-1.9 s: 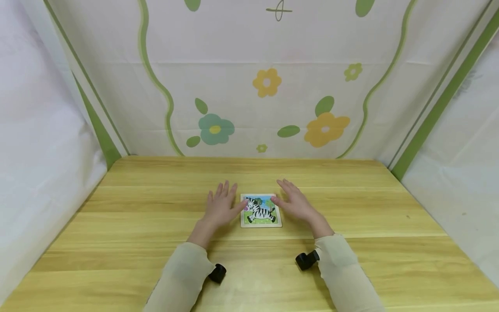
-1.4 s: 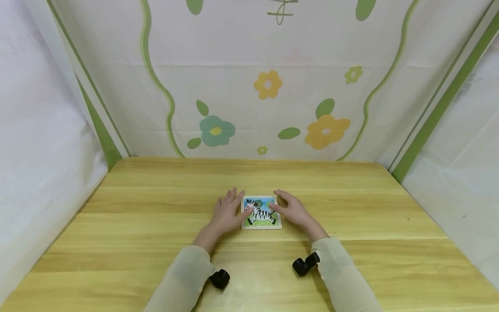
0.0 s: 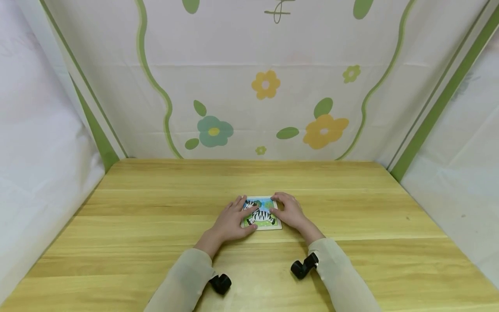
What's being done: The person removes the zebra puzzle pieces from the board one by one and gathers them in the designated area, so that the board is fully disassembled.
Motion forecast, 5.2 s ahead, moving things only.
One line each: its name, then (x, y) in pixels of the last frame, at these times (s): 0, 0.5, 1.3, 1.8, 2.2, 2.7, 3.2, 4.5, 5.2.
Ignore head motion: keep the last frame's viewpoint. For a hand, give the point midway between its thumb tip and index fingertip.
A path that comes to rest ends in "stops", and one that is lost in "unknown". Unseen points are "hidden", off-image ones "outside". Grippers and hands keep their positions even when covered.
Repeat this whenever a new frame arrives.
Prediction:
puzzle piece with blue sky and light green tree: (269, 203) (269, 203) (269, 203) (269, 202) (269, 201) (274, 197) (299, 192) (337, 195) (335, 198)
right hand: (271, 205) (270, 205) (270, 204) (271, 200) (271, 202) (278, 198) (302, 193) (342, 196) (340, 198)

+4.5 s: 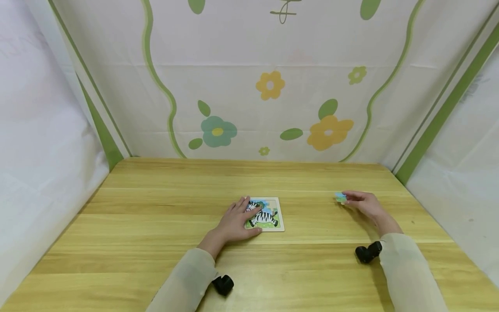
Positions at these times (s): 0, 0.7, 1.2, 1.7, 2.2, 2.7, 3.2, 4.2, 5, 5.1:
right hand: (346, 198) (344, 200) (344, 198) (333, 189) (305, 186) (282, 193) (270, 202) (266, 207) stops

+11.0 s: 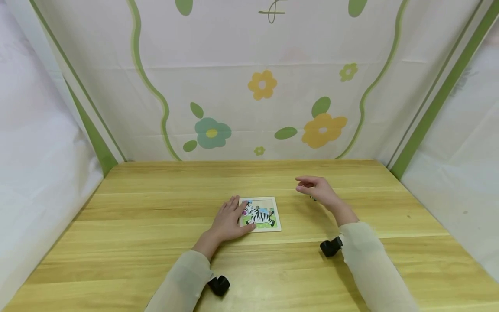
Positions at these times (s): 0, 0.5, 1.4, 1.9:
right hand: (296, 185) (270, 191) (252, 207) (251, 209)

